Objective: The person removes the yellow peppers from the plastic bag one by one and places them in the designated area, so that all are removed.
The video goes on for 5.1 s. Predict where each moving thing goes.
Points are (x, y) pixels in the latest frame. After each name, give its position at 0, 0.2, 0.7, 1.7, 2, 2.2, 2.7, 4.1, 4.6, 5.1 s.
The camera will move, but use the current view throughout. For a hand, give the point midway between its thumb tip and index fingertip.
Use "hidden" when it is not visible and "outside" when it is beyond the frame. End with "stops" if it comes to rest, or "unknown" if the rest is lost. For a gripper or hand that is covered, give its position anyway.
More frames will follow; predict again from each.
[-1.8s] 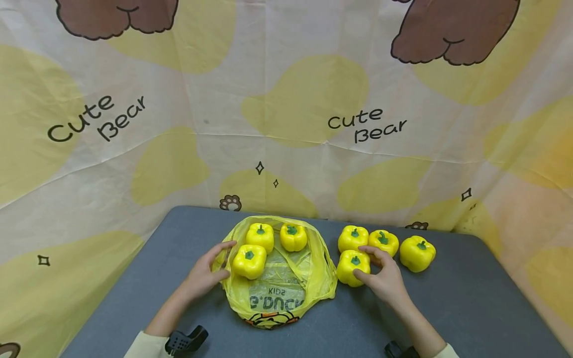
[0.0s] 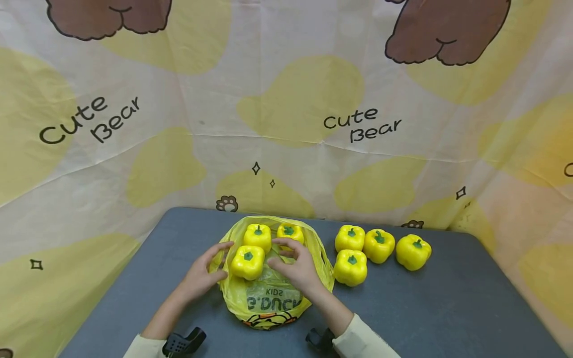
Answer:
yellow bell pepper: (247, 263) (247, 263) (247, 262) (247, 262) (247, 262) (246, 262) (253, 262) (307, 251) (337, 249) (365, 252)
right hand: (267, 252) (258, 256) (251, 260) (249, 259) (249, 260) (249, 260) (254, 259) (312, 245) (343, 242) (370, 247)

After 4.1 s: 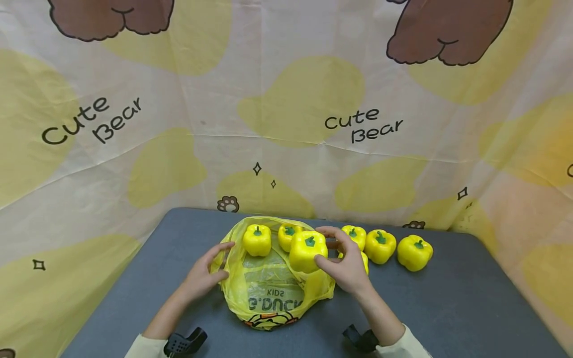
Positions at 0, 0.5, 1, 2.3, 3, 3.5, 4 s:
yellow bell pepper: (308, 252) (338, 250) (366, 252) (386, 266) (385, 271) stops
right hand: (313, 246) (344, 243) (372, 247) (392, 260) (389, 265) (387, 266) (384, 265)

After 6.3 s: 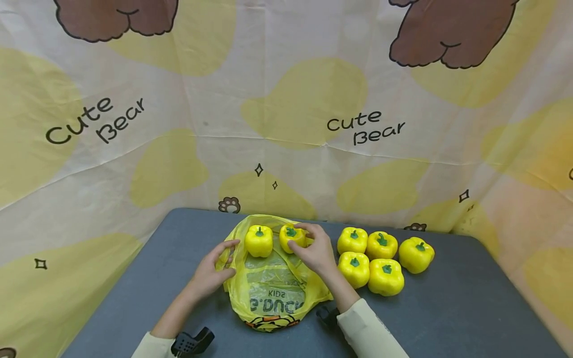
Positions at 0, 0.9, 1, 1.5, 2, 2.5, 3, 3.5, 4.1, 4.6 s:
yellow bell pepper: (293, 238) (293, 237) (293, 237) (293, 236) (293, 238) (293, 239) (302, 242) (320, 250) (354, 258) (393, 258)
right hand: (288, 235) (286, 235) (285, 236) (284, 237) (284, 238) (286, 238) (295, 242) (314, 250) (350, 257) (390, 258)

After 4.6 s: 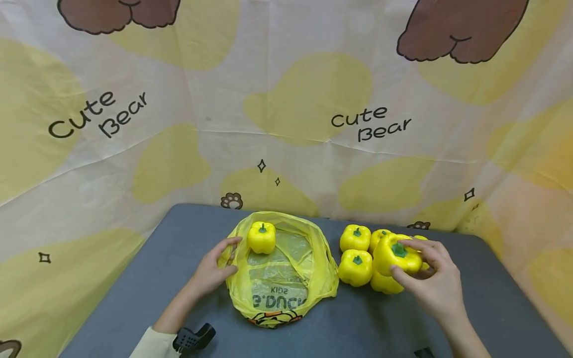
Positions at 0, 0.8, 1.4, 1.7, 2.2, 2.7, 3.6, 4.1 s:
yellow bell pepper: (397, 257) (430, 269) (426, 277) (423, 280) stops
right hand: (394, 256) (428, 265) (423, 272) (421, 273) (418, 274) (417, 273) (400, 260) (362, 245)

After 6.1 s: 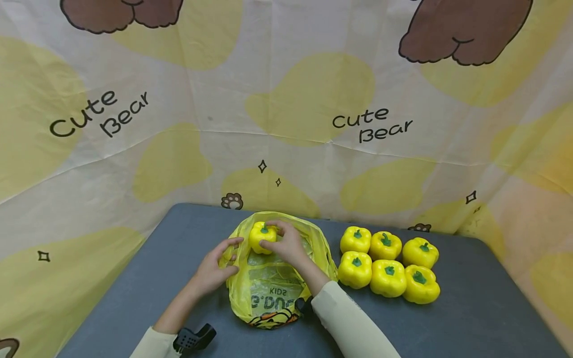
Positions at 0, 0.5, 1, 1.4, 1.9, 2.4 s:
yellow bell pepper: (262, 238) (262, 239) (269, 238) (276, 243) (304, 259) (340, 290)
right hand: (259, 233) (259, 235) (266, 238) (273, 243) (302, 260) (337, 292)

